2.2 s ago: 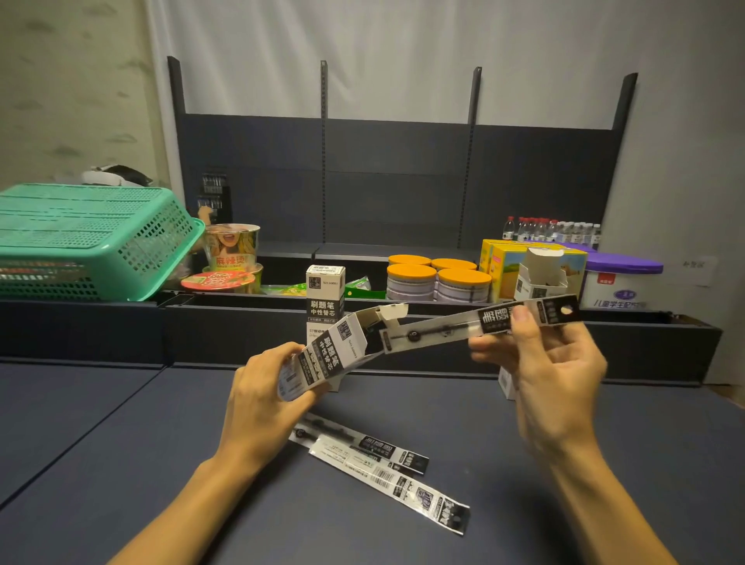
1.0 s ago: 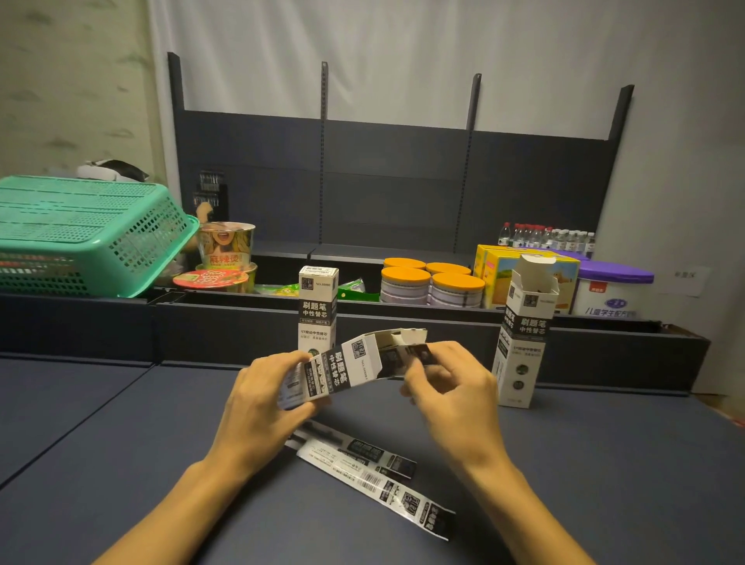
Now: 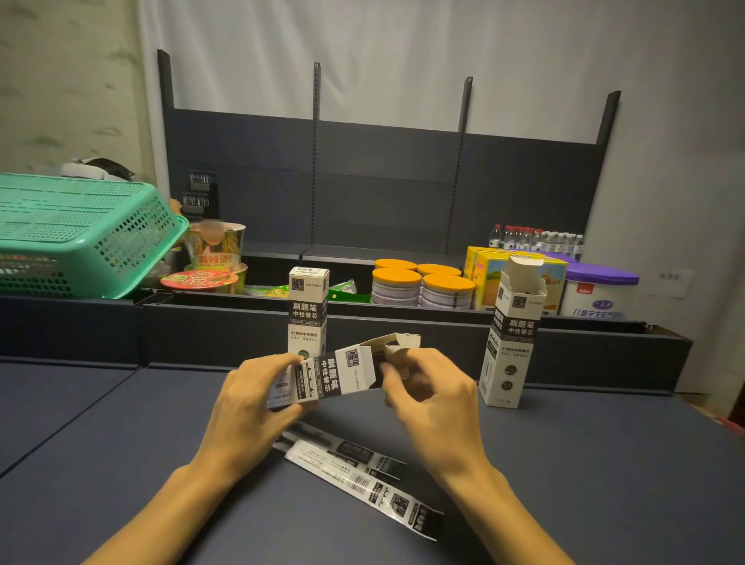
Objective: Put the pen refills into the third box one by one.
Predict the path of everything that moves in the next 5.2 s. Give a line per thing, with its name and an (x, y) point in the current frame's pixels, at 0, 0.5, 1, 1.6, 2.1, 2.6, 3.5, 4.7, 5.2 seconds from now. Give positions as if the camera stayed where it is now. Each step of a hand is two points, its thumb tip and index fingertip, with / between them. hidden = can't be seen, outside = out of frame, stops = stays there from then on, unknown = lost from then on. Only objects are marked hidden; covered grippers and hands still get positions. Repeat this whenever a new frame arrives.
white and black pen refill box with open flap: (333, 374) (334, 376) (323, 362) (320, 357) (319, 356) (317, 356) (317, 360) (328, 370) (330, 373)
pen refill in flat sleeve: (345, 447) (345, 447) (345, 447) (340, 445) (381, 392) (458, 333) (435, 332) (379, 355) hidden
right hand: (383, 366)/(382, 360) (382, 374)/(379, 368) (412, 354)/(406, 352) (361, 462)/(373, 452) (405, 369)/(407, 371) (486, 319)/(489, 327) (456, 328)/(457, 330) (386, 363)/(388, 348) (376, 377)/(364, 363)

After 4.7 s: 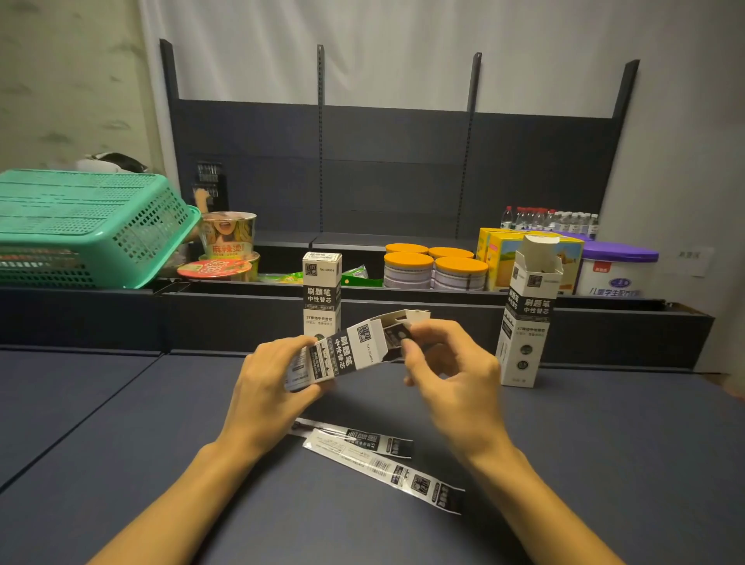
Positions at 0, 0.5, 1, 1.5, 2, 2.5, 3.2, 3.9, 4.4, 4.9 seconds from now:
white and black pen refill box with open flap: (345, 352) (346, 355) (336, 341) (334, 345) (331, 339) (331, 336) (339, 346) (340, 348) (344, 351) (348, 352)
pen refill in flat sleeve: (350, 436) (350, 436) (350, 436) (351, 435) (383, 379) (471, 299) (426, 314) (404, 333) (391, 335) hidden
right hand: (403, 343)/(405, 328) (393, 357)/(381, 344) (413, 359)/(409, 356) (380, 447)/(392, 445) (413, 360)/(418, 355) (512, 291)/(507, 284) (445, 310)/(447, 299) (410, 330)/(415, 328) (396, 345)/(395, 334) (395, 349)/(389, 335)

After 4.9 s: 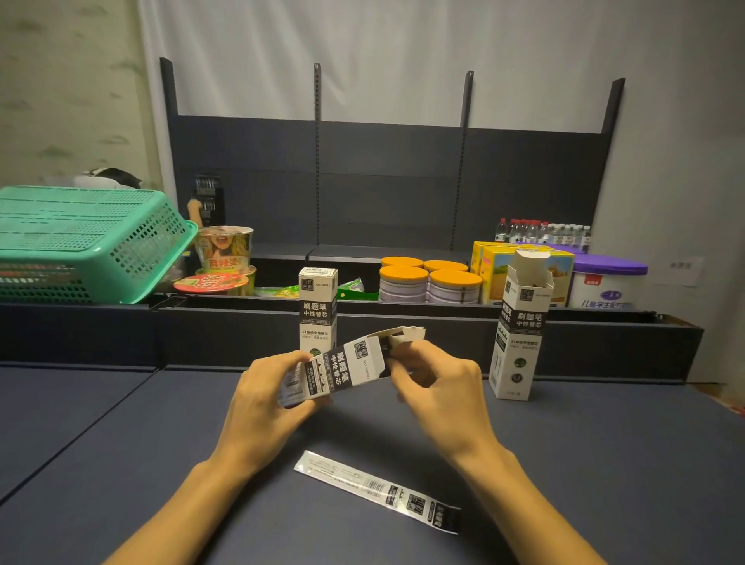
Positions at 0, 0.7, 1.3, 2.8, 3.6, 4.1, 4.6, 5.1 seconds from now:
white and black pen refill box with open flap: (343, 367) (344, 372) (343, 374) (333, 358) (329, 356) (332, 362) (335, 366) (337, 370)
pen refill in flat sleeve: (376, 490) (376, 490) (376, 490) (375, 491) (447, 336) (451, 318) (386, 346) hidden
right hand: (390, 363)/(384, 350) (387, 365)/(381, 349) (390, 363)/(378, 350) (402, 512)/(414, 487) (476, 324)/(468, 316) (469, 320)/(457, 311) (395, 345)/(394, 328) (392, 354)/(386, 335)

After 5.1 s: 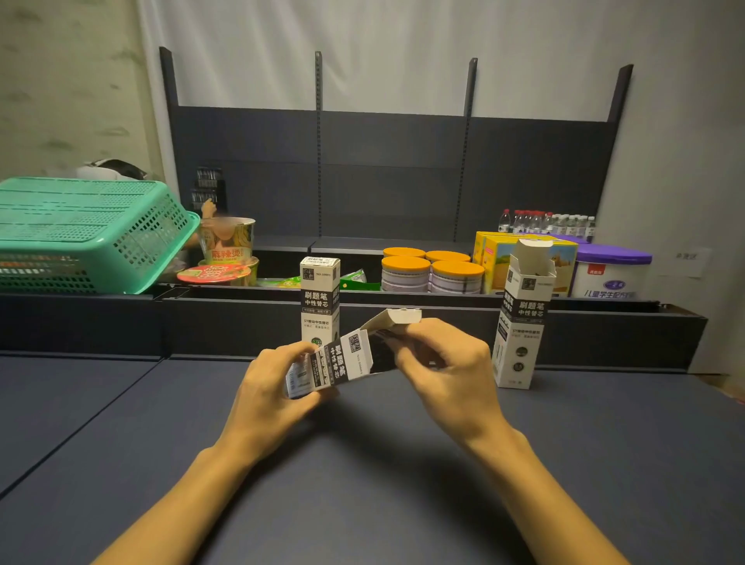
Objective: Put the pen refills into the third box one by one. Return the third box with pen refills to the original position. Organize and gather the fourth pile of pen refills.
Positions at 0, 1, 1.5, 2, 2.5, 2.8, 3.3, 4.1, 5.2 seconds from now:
white and black pen refill box with open flap: (339, 359) (339, 361) (360, 348) (405, 330) (417, 318) (417, 318) (417, 318) (417, 318) hidden
left hand: (330, 391)/(316, 342) (330, 392)/(316, 344) (360, 386)/(343, 346) (409, 357)/(394, 328) (421, 343)/(408, 315) (406, 363)/(390, 341) (357, 417)/(344, 401) outside outside
right hand: (393, 342)/(387, 324) (392, 341)/(380, 327) (454, 324)/(452, 311) (481, 330)/(477, 312) (489, 337)/(484, 319) (491, 346)/(486, 329) (459, 385)/(457, 373) outside/(32, 502) outside

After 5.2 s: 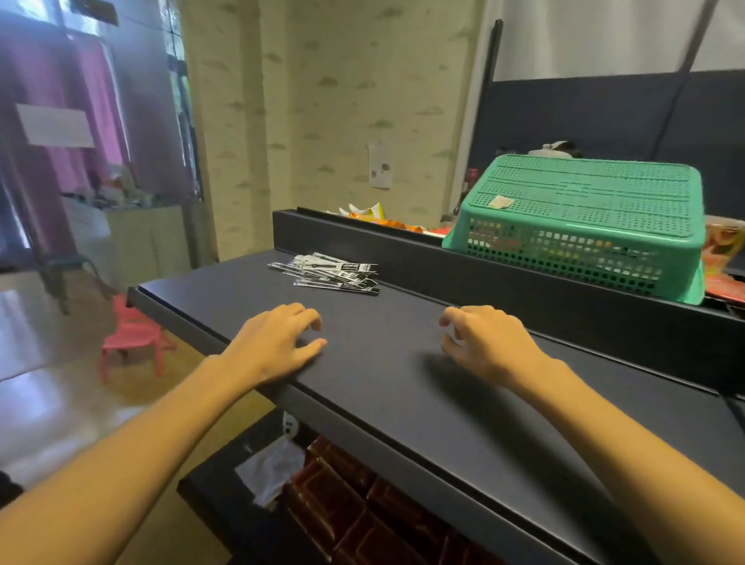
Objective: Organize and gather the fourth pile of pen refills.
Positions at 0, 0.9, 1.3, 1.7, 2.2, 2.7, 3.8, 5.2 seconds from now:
bunch of sleeved pen refills: (329, 273) (329, 273) (329, 276) (334, 280) (333, 282) (342, 279) (383, 300) outside
left hand: (328, 337)/(322, 324) (330, 280)/(348, 264) (321, 281)/(333, 274) (330, 274)/(340, 268) (328, 287)/(322, 284) (331, 273)/(346, 266) (357, 300)/(373, 289) outside
right hand: (442, 330)/(440, 314) (382, 302)/(391, 295) (380, 296)/(389, 292) (381, 300)/(389, 298) (381, 301)/(388, 301) (391, 303)/(397, 305) (459, 346)/(470, 340) unknown

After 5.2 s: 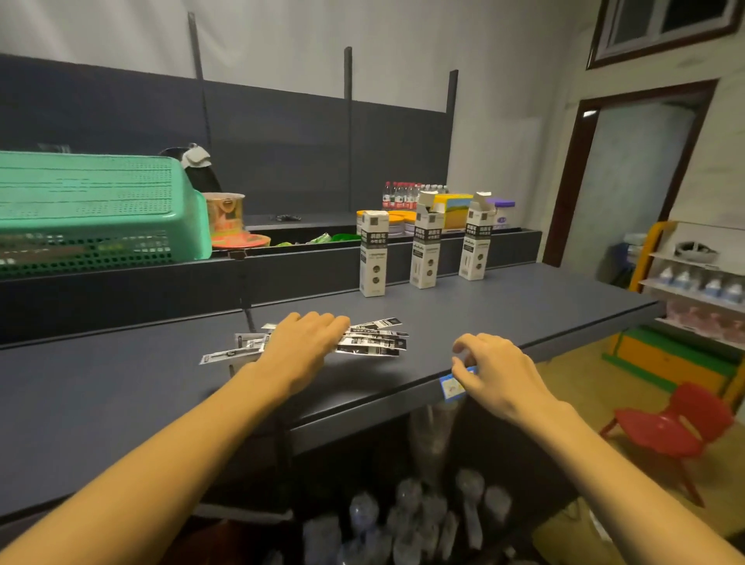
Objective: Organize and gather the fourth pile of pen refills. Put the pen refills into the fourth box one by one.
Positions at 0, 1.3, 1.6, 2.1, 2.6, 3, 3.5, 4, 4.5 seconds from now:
white and black pen refill box with open flap: (426, 246) (426, 246) (426, 246) (426, 246) (437, 244) (439, 245) (416, 253) stops
bunch of sleeved pen refills: (317, 344) (402, 328) (402, 335) (410, 336) stops
pen refill in flat sleeve: hidden hidden hidden (437, 308) (437, 308) (437, 308) (432, 308) (448, 273) (480, 241)
left hand: (310, 344)/(333, 336) (462, 311)/(432, 295) (465, 302)/(432, 290) (435, 266)/(409, 252) (444, 259)/(425, 247) (446, 262)/(421, 245) (423, 274)/(398, 252) (420, 276)/(393, 255) (418, 275)/(393, 248)
right hand: (450, 355)/(453, 347) (465, 280)/(459, 276) (462, 272)/(457, 271) (460, 272)/(456, 271) (460, 273)/(457, 273) (457, 278)/(456, 280) (448, 302)/(445, 303) (457, 273)/(455, 272) (490, 228)/(479, 233)

